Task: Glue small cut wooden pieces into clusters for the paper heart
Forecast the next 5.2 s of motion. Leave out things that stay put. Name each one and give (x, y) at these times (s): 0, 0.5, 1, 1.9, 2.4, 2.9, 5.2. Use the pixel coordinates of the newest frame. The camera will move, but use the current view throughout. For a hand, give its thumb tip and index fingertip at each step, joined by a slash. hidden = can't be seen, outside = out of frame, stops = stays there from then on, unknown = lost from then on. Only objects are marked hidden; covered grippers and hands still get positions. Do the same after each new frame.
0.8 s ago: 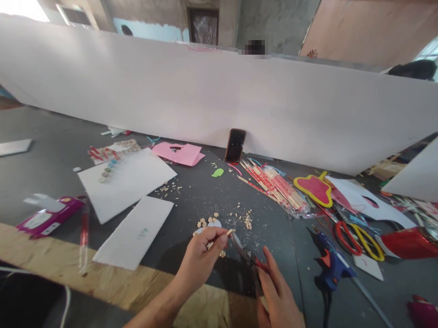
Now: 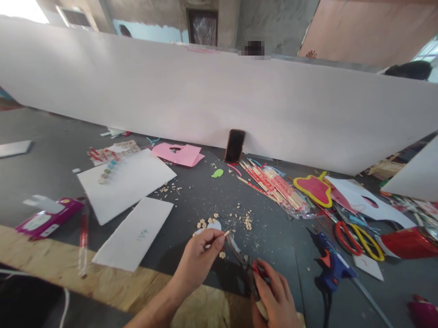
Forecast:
red and white handled pruning shears: (252, 273) (251, 273) (251, 273) (266, 280) hidden hidden (257, 282)
short wooden stick: (222, 237) (218, 241) (221, 241) (236, 245) (236, 245) (236, 245) (230, 257)
left hand: (225, 235)/(227, 244) (223, 240)/(226, 249) (224, 241)/(229, 247) (197, 228)/(209, 223) (186, 240)/(202, 237) (223, 243)/(231, 240) (232, 251)/(231, 268)
right hand: (264, 298)/(249, 270) (263, 297)/(249, 273) (262, 296)/(250, 273) (261, 290)/(263, 266) unknown

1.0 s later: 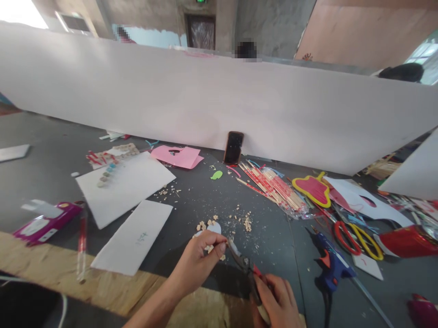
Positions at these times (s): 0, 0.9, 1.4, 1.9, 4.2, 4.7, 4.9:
red and white handled pruning shears: (251, 275) (267, 281) hidden hidden (257, 284) (258, 288) (255, 283)
short wooden stick: (220, 242) (236, 246) (236, 246) (236, 246) (229, 258) hidden hidden
left hand: (224, 242)/(229, 249) (197, 230)/(209, 225) (186, 243)/(202, 239) (223, 244)/(231, 242) (232, 252)/(231, 270) (232, 253)/(223, 276) (232, 246)/(227, 267)
right hand: (262, 298)/(250, 275) (262, 292)/(263, 267) unknown

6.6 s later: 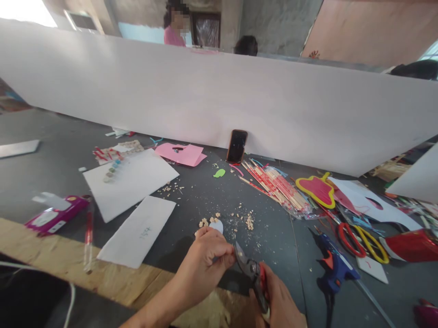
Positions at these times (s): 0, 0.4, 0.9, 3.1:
red and white handled pruning shears: (257, 280) (254, 279) (255, 280) (259, 263)
left hand: (232, 248)/(224, 269) (233, 245)/(225, 267) (231, 251)/(224, 275) (229, 233)/(230, 225)
right hand: (261, 294)/(258, 263) (263, 310)/(254, 270) (256, 291)/(257, 261) (255, 270)/(253, 255)

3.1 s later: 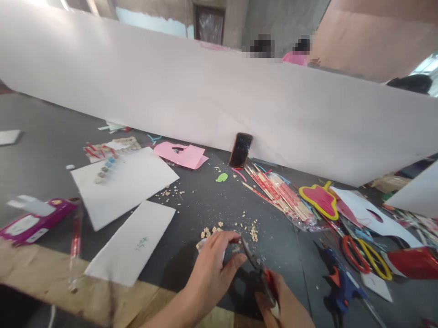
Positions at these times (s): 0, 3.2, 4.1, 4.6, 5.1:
red and white handled pruning shears: (264, 277) (271, 297) (269, 289) (281, 291) (266, 283)
narrow white foam board with writing: (133, 242) (141, 244) (145, 251) stops
left hand: (238, 250)/(238, 241) (152, 266)/(155, 265) (226, 247)/(237, 247) (231, 248)/(235, 252) (241, 250)/(242, 252)
right hand: (262, 288)/(259, 270) (272, 210)/(274, 204) (269, 258)/(262, 256) (286, 302)/(279, 296) (278, 314)/(265, 283)

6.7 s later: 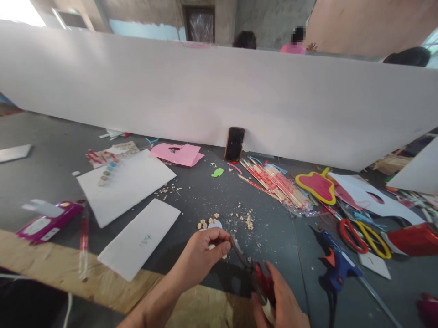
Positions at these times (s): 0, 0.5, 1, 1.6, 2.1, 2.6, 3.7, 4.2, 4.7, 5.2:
red and white handled pruning shears: (256, 278) (258, 281) (260, 278) (260, 280) (261, 278) hidden (256, 275) (254, 275) (246, 279) (251, 282)
left hand: (231, 242)/(232, 249) (234, 246)/(235, 254) (234, 245)/(237, 253) (234, 246)/(236, 256) (235, 249)/(237, 261) (234, 247)/(235, 261) (231, 241)/(234, 254) (229, 243)/(231, 259) (234, 245)/(234, 248) (231, 242)/(231, 258)
right hand: (264, 295)/(263, 264) (264, 297)/(258, 270) (265, 294)/(262, 262) (261, 292)/(259, 273) (261, 293)/(263, 263) unknown

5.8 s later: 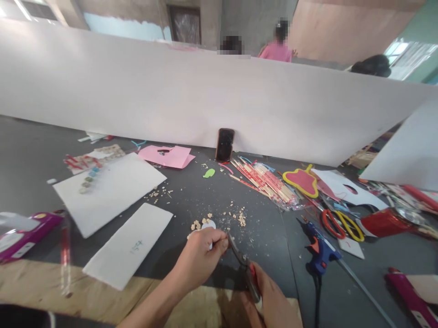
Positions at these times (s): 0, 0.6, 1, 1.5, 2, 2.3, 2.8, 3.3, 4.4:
red and white handled pruning shears: (249, 273) (251, 276) (249, 262) (246, 244) (261, 254) (252, 254) (251, 260) (251, 266) (251, 269)
left hand: (224, 240)/(223, 257) (226, 238)/(226, 255) (291, 311)/(284, 257) (304, 310)/(296, 268) (255, 263)/(252, 247) (223, 230)/(225, 227) (226, 233)/(230, 242) (229, 234)/(228, 253) (230, 236)/(230, 254)

